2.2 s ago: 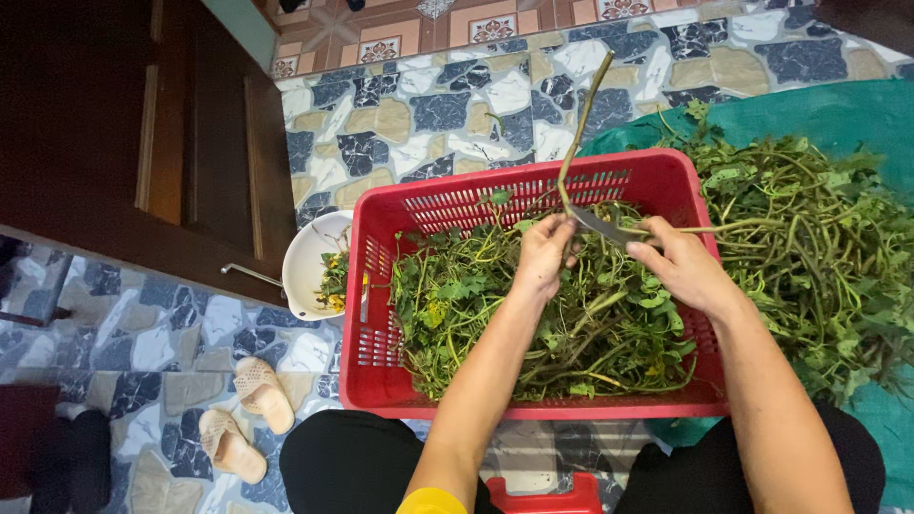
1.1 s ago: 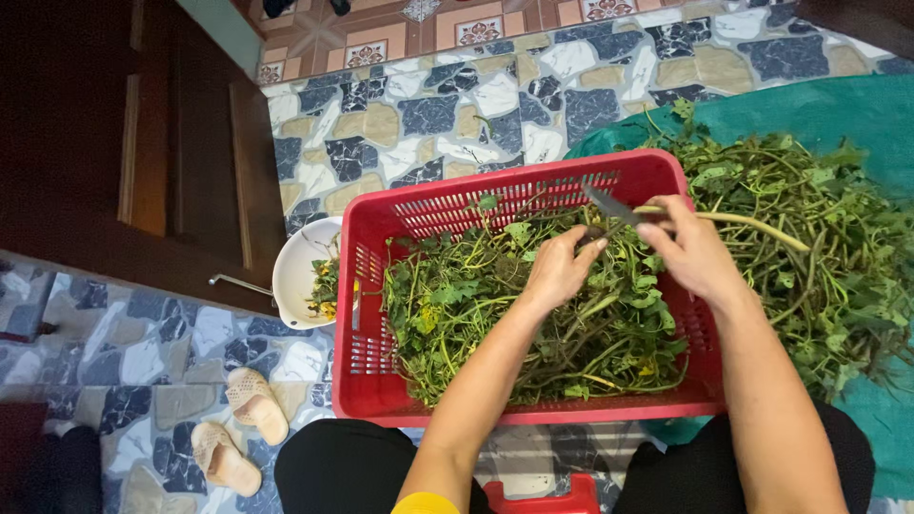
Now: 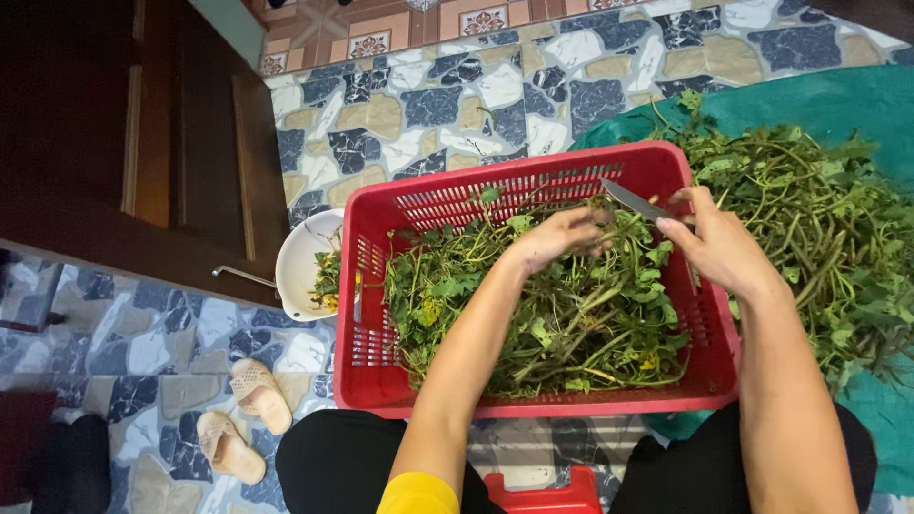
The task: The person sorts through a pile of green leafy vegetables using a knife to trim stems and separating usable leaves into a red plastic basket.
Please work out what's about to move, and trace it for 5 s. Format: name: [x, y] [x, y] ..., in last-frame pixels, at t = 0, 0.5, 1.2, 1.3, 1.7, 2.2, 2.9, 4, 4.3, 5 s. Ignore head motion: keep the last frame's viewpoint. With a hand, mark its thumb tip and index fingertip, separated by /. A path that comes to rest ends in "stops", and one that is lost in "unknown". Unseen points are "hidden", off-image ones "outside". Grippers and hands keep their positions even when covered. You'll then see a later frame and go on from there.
black-handled knife: [650, 211] [631, 224] [616, 213] [642, 194] [796, 148] [632, 220] [626, 207] [616, 214] [641, 196] [599, 229]
long bare vine stem: [621, 211] [623, 221] [613, 209] [620, 199] [638, 232] [622, 210] [614, 209] [613, 212] [609, 210] [599, 208]
left hand: [598, 231]/[609, 217] [578, 247]/[585, 233] [585, 225]/[595, 213] [585, 231]/[594, 226] [602, 264]/[607, 266] [593, 223]/[602, 221] [575, 226]/[587, 225] [590, 222]/[604, 221] [584, 230]/[598, 233] [572, 219]/[581, 225]
right hand: [661, 223]/[677, 201] [644, 232]/[644, 223] [633, 226]/[635, 207] [657, 212]/[656, 201] [789, 168]/[836, 159] [645, 236]/[676, 158] [638, 222]/[648, 210] [640, 228]/[640, 186] [657, 215]/[655, 202] [618, 244]/[619, 187]

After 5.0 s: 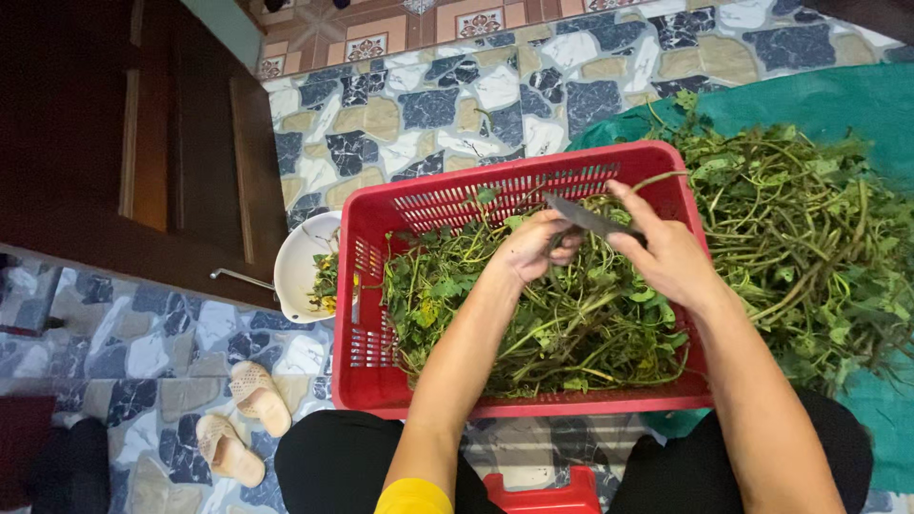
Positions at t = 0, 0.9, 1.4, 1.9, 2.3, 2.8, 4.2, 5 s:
black-handled knife: [600, 226] [647, 184] [638, 211] [709, 163] [667, 210] [725, 201] [693, 176] [655, 186]
long bare vine stem: [600, 204] [587, 184] [577, 172] [601, 204] [620, 204] hidden hidden hidden
leafy vine with yellowed leaf: hidden hidden hidden hidden hidden hidden [608, 161] [593, 218]
left hand: [573, 216]/[583, 221] [557, 217]/[568, 221] [547, 206]/[559, 207] [580, 226]/[591, 230] [622, 226]/[626, 209] [586, 269]/[573, 263] [551, 150]/[555, 148] [522, 222]/[530, 218]
right hand: [619, 240]/[620, 183] [655, 198]/[654, 175] [629, 222]/[629, 193] [700, 177]/[686, 183] [679, 188]/[647, 197] [758, 177]/[717, 195] [671, 197]/[676, 177] [665, 198]/[655, 209]

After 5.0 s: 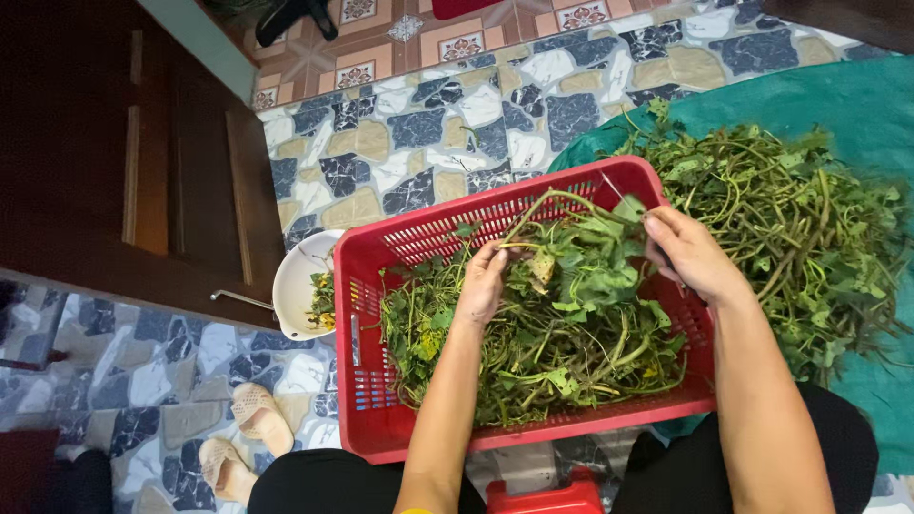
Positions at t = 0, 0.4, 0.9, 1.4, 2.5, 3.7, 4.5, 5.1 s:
black-handled knife: [636, 210] [622, 215] [701, 253] [632, 218] [612, 227] [659, 206] [736, 176] [692, 219]
leafy vine with yellowed leaf: [578, 243] [603, 258] [603, 221] [614, 252] [599, 266] [638, 259] [614, 245] [611, 229]
left hand: [510, 250]/[518, 245] [593, 253]/[586, 227] [560, 222]/[566, 211] [582, 254]/[593, 220] [576, 222]/[586, 227] [640, 212]/[649, 214] [591, 229]/[601, 228] [592, 199]/[605, 203]
right hand: [646, 222]/[638, 232] [635, 229]/[638, 213] [703, 208]/[702, 171] [646, 231]/[655, 202] [618, 244]/[617, 203] [679, 219]/[710, 173] [743, 198]/[812, 169] [715, 192]/[685, 203]

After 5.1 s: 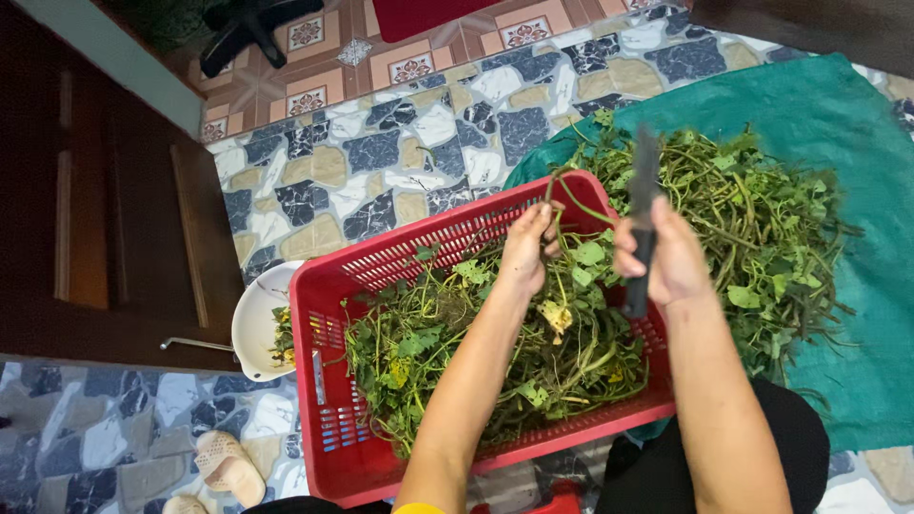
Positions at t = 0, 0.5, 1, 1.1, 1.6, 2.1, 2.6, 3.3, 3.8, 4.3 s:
black-handled knife: [643, 221] [611, 233] [682, 182] [683, 178] [582, 221] [600, 201] [701, 179] [571, 221] [560, 231] [589, 212]
leafy vine with yellowed leaf: [568, 236] [575, 259] [582, 265] [571, 258] [573, 259] [588, 260] [574, 257] [571, 268] [559, 269] [546, 256]
left hand: [549, 207]/[562, 209] [572, 224]/[581, 231] [570, 255]/[576, 252] [558, 239]/[562, 236] [564, 227]/[575, 229] [576, 247]/[584, 247] [552, 243]/[560, 244] [559, 247]/[556, 245] [549, 245]/[559, 251] [522, 239]/[534, 232]
right hand: [660, 195]/[634, 207] [629, 209]/[597, 222] [676, 192]/[693, 183] [684, 195]/[749, 175] [592, 238]/[589, 200] [604, 219]/[610, 191] [693, 200]/[763, 174] [578, 235]/[579, 208] [567, 246]/[562, 210] [598, 231]/[590, 215]

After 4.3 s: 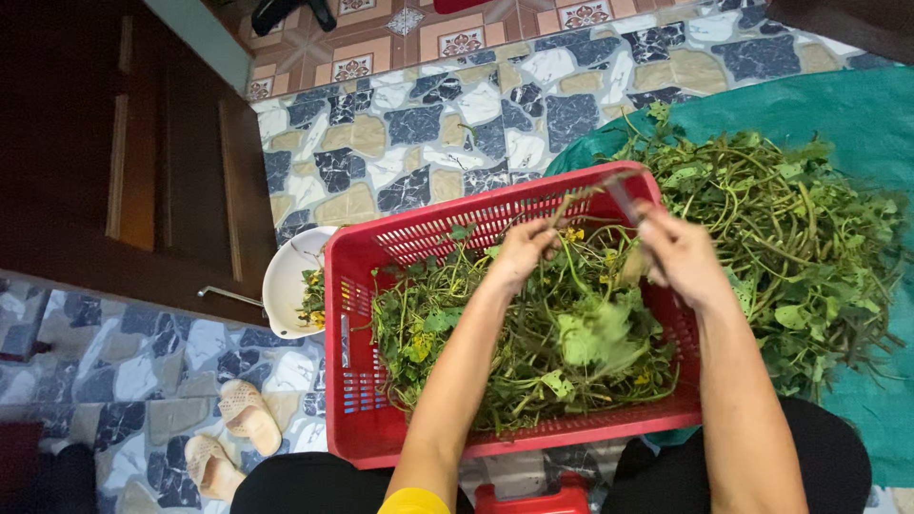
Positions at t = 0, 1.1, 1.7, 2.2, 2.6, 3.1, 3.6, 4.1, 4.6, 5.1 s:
black-handled knife: [630, 208] [596, 218] [673, 206] [610, 219] [707, 200] [604, 242] [631, 231] [583, 242] [643, 231] [595, 251]
leafy vine with yellowed leaf: [578, 250] [598, 234] [603, 241] [605, 246] [612, 263] [565, 217] [555, 210] [551, 203] [554, 188] [549, 187]
left hand: [556, 230]/[568, 224] [591, 232]/[593, 230] [581, 235]/[590, 229] [570, 238]/[574, 226] [593, 260]/[591, 251] [554, 224]/[550, 220] [544, 221]/[544, 219] [543, 217]/[543, 215] [534, 205]/[535, 198] [533, 208]/[536, 200]
right hand: [637, 229]/[630, 212] [597, 234]/[604, 206] [676, 220]/[716, 175] [623, 237]/[637, 214] [705, 199]/[716, 199] [615, 220]/[594, 217] [602, 236]/[604, 230] [581, 246]/[573, 244] [651, 209]/[632, 195] [595, 232]/[593, 207]

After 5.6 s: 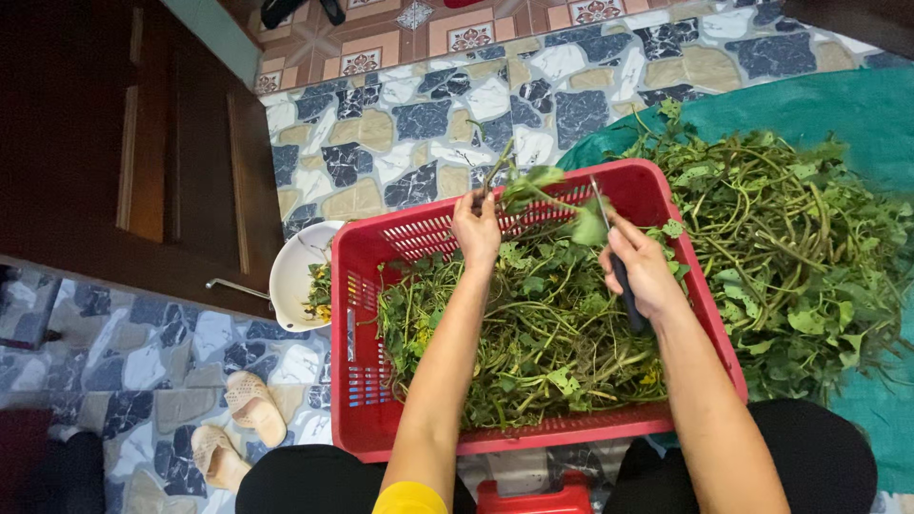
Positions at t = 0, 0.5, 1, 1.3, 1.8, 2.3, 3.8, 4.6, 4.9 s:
black-handled knife: [614, 250] [568, 269] [608, 242] [636, 215] [642, 228] [630, 249] [588, 242] [658, 282] [694, 227]
leafy vine with yellowed leaf: [514, 183] [531, 200] [583, 220] [603, 236] [583, 216] [609, 230] [574, 198] [624, 201] [609, 198]
left hand: [488, 197]/[485, 195] [528, 208]/[528, 201] [579, 244]/[580, 235] [596, 262]/[594, 256] [567, 239]/[572, 230] [597, 264]/[579, 230] [560, 210]/[566, 207] [622, 231]/[617, 223] [607, 223]/[607, 213]
right hand: [609, 235]/[600, 215] [578, 271]/[576, 261] [628, 223]/[600, 223] [642, 216]/[646, 212] [634, 223]/[629, 200] [631, 224]/[606, 222] [591, 239]/[586, 228] [680, 209]/[668, 217] [720, 199]/[685, 205]

